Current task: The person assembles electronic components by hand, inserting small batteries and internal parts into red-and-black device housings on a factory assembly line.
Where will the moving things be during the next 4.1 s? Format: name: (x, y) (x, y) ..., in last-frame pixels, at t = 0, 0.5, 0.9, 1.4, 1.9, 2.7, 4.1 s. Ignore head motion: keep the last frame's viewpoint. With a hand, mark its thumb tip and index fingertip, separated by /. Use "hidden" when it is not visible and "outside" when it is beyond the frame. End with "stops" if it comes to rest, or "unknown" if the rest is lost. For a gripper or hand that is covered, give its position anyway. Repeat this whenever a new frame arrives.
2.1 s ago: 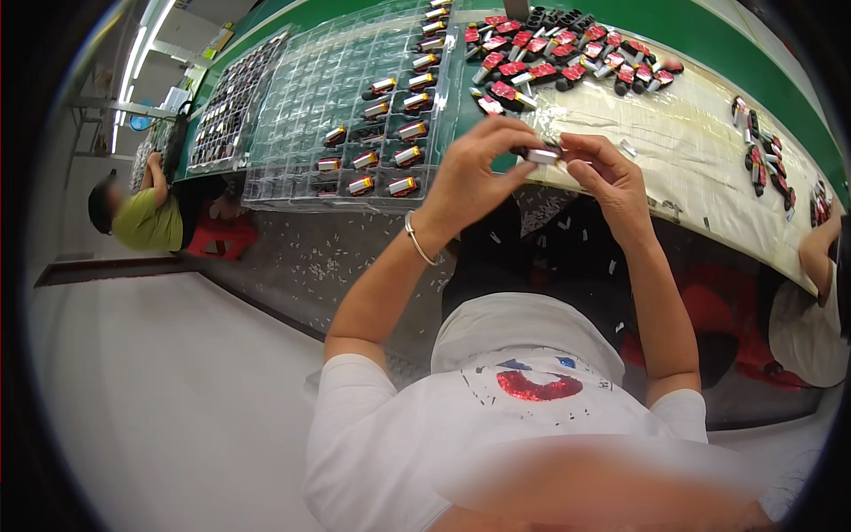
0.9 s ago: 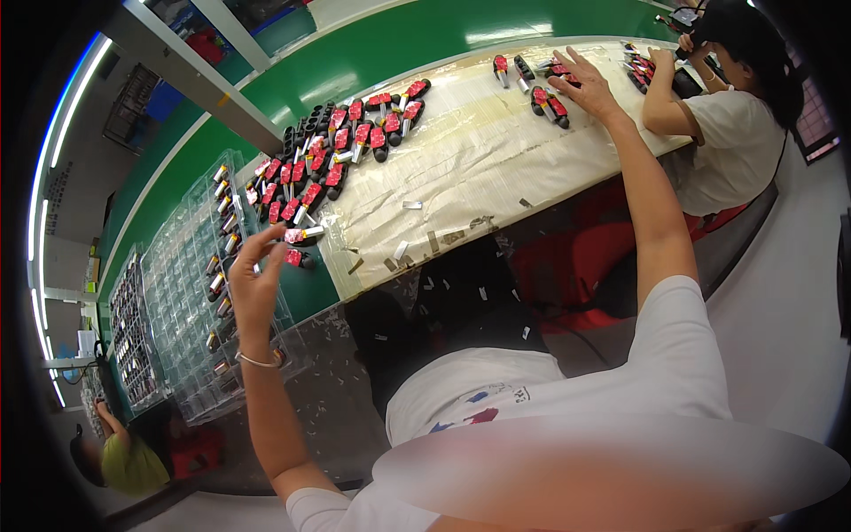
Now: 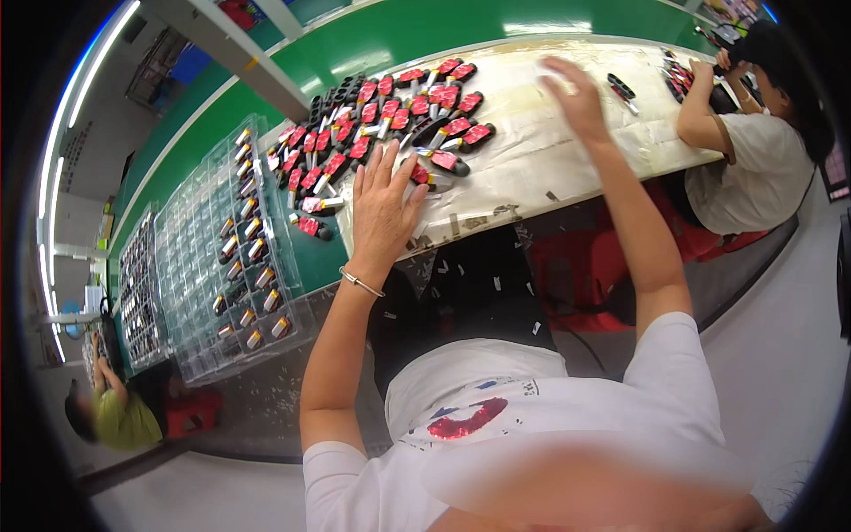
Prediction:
bunch of red-and-black devices: (445, 136) (428, 134) (431, 135) (431, 135) (431, 135) (431, 135) hidden
red-and-black device with battery: (621, 89) (559, 106) (530, 131) (521, 154) (430, 247) (391, 260) (394, 273)
left hand: (425, 189)/(416, 154) (424, 177)/(428, 160) (399, 205)/(401, 173) (434, 232)/(437, 213) (414, 205)/(439, 194) (394, 249)/(399, 237) (402, 257)/(413, 256)
right hand: (541, 80)/(543, 63) (566, 116)/(560, 92) (542, 147)/(550, 132) (545, 160)/(548, 149) (460, 222)/(447, 214) (414, 247)/(401, 238) (415, 225)/(412, 222)

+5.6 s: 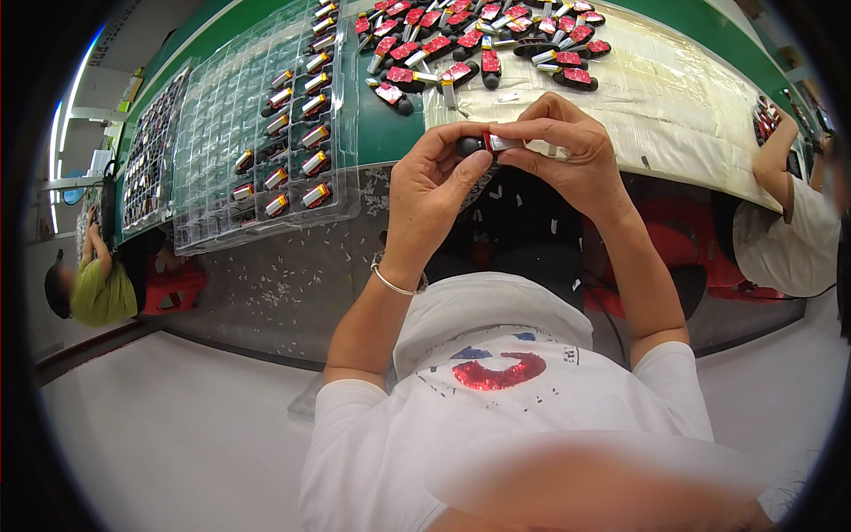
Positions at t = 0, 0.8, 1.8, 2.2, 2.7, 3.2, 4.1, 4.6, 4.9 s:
red-and-black device with battery: (484, 145) (485, 144) (232, 170) (245, 145) (229, 137) (242, 140) stops
red-and-black device with battery: hidden hidden (544, 95) (527, 101) (512, 88) (514, 87) (453, 148) (458, 164) (459, 161)
left hand: (486, 156)/(483, 127) (487, 157)/(476, 133) (239, 169)/(233, 161) (235, 139)/(245, 127) (249, 136)/(239, 126) (244, 127)/(242, 141) (477, 150)/(481, 128) (460, 139)/(467, 142) (461, 136)/(466, 141)
right hand: (505, 161)/(494, 128) (505, 160)/(496, 128) (551, 106)/(553, 79) (542, 92)/(521, 78) (536, 88)/(525, 67) (537, 91)/(530, 69) (487, 141)/(475, 121) (497, 145)/(472, 132) (498, 139)/(473, 129)

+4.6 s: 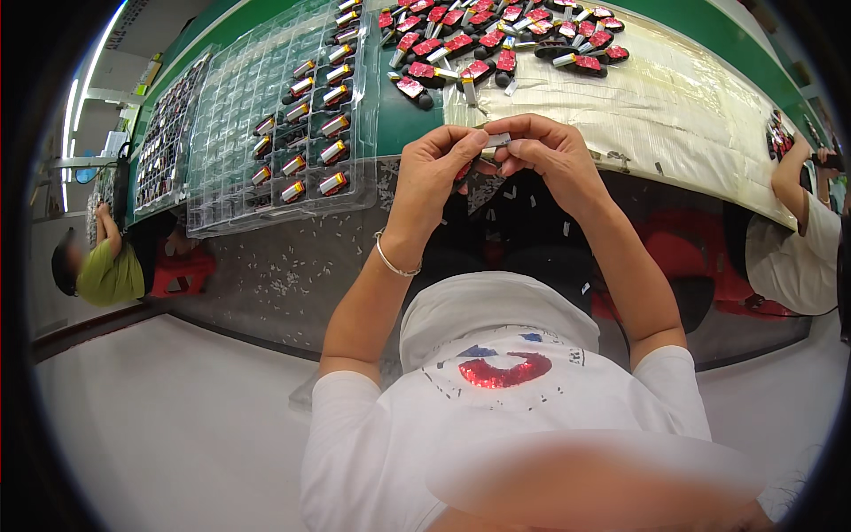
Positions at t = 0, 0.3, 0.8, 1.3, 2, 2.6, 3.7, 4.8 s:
red-and-black device with battery: (476, 160) (476, 157) (478, 150) (466, 153) (473, 159) (506, 145) (488, 147) (478, 148)
left hand: (479, 135)/(485, 139) (480, 133)/(485, 138) (487, 124)/(489, 131) (479, 124)/(481, 139) (476, 129)/(492, 137) (500, 144)/(507, 134) (496, 162)/(493, 133) (488, 159)/(483, 133)
right hand: (514, 143)/(491, 130) (516, 138)/(492, 127) (522, 132)/(498, 120) (510, 139)/(499, 127) (522, 155)/(507, 135) (531, 123)/(522, 116) (518, 157)/(505, 139) (509, 154)/(496, 134)

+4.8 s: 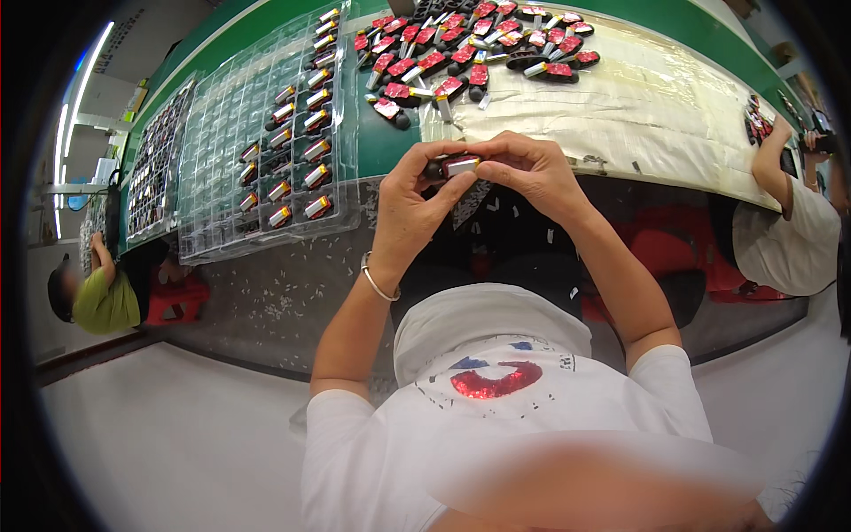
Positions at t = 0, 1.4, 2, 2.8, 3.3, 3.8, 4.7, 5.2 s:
red-and-black device with battery: (452, 166) (253, 133) stops
red-and-black device with battery: hidden (542, 95) (488, 130) (453, 169) (463, 191) (460, 189) (456, 207) (464, 205)
left hand: (465, 175)/(459, 150) (253, 133)/(255, 120) (249, 138)/(256, 123) (471, 169)/(474, 158) (466, 177)/(473, 174) (453, 173)/(465, 173) (465, 179)/(473, 183) (471, 177)/(487, 181)
right hand: (486, 169)/(472, 149) (567, 108)/(564, 92) (520, 120)/(506, 106) (483, 164)/(472, 145) (490, 160)/(470, 155) (492, 165)/(468, 153) (492, 157)/(486, 154) (488, 176)/(473, 158)

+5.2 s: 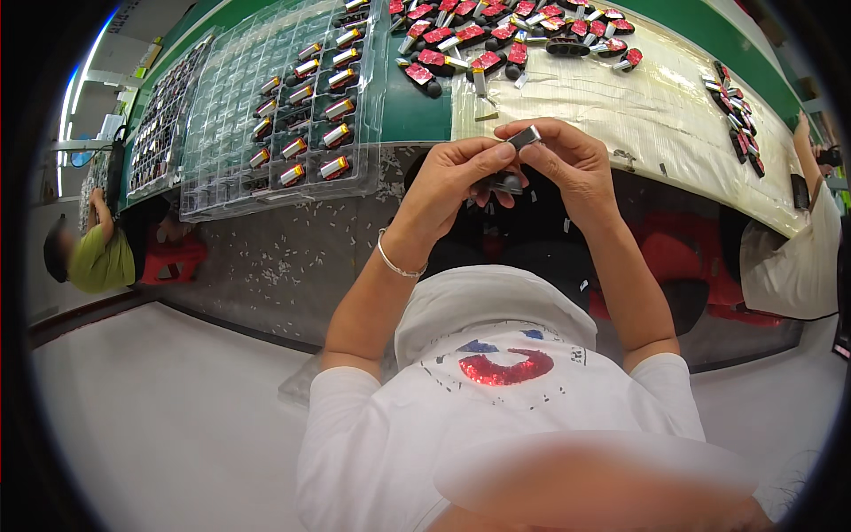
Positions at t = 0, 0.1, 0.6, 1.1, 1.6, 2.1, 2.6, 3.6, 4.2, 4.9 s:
red-and-black device with battery: (503, 177) (513, 174) (487, 141) (481, 150) (499, 140) (477, 139) (276, 78) (273, 62) stops
red-and-black device with battery: (568, 47) (568, 47) (568, 47) (568, 47) (568, 47) (568, 47) (548, 64) (530, 76) (524, 92) (513, 147)
left hand: (505, 151)/(519, 158) (507, 154)/(518, 152) (500, 157)/(490, 123) (494, 165)/(496, 129) (496, 158)/(493, 134) (481, 153)/(479, 125) (288, 78)/(283, 69) (477, 103)/(479, 88) (527, 105)/(533, 85) (518, 143)/(520, 136)
right hand: (524, 152)/(509, 132) (531, 146)/(517, 127) (516, 154)/(512, 129) (514, 161)/(502, 132) (523, 150)/(515, 112) (508, 136)/(497, 115) (569, 91)/(565, 67) (535, 94)/(536, 65) (555, 115)/(552, 94) (533, 119)/(517, 115)

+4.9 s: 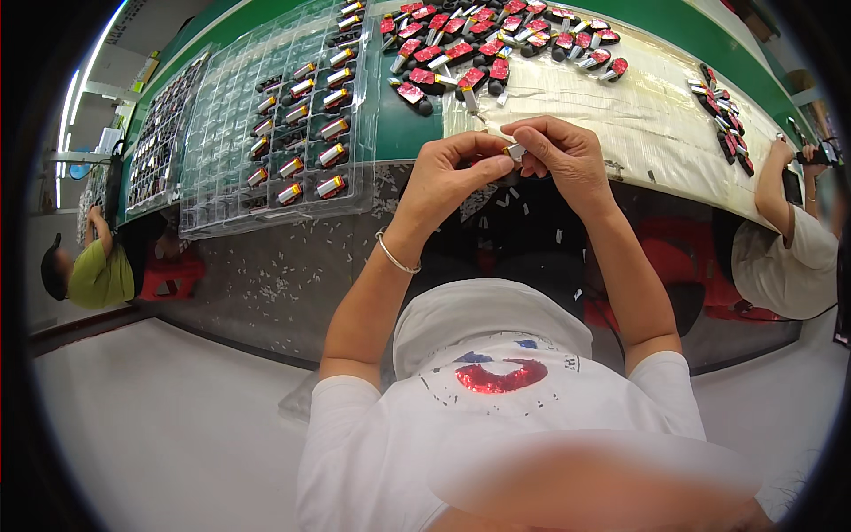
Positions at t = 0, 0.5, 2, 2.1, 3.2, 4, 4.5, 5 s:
red-and-black device with battery: (503, 162) (495, 170) (491, 164) (493, 168) (484, 151) (480, 159) (498, 151) (361, 115)
left hand: (507, 158)/(509, 152) (488, 148)/(492, 157) (491, 147)/(495, 157) (495, 152)/(498, 161) (499, 167)/(492, 138) (497, 168)/(489, 143) (498, 165)/(495, 140) (366, 118)/(363, 100)
right hand: (521, 134)/(505, 131) (528, 151)/(502, 136) (518, 145)/(512, 136) (518, 143)/(514, 133) (515, 153)/(507, 129) (508, 167)/(497, 143) (517, 162)/(507, 133) (599, 77)/(610, 59)

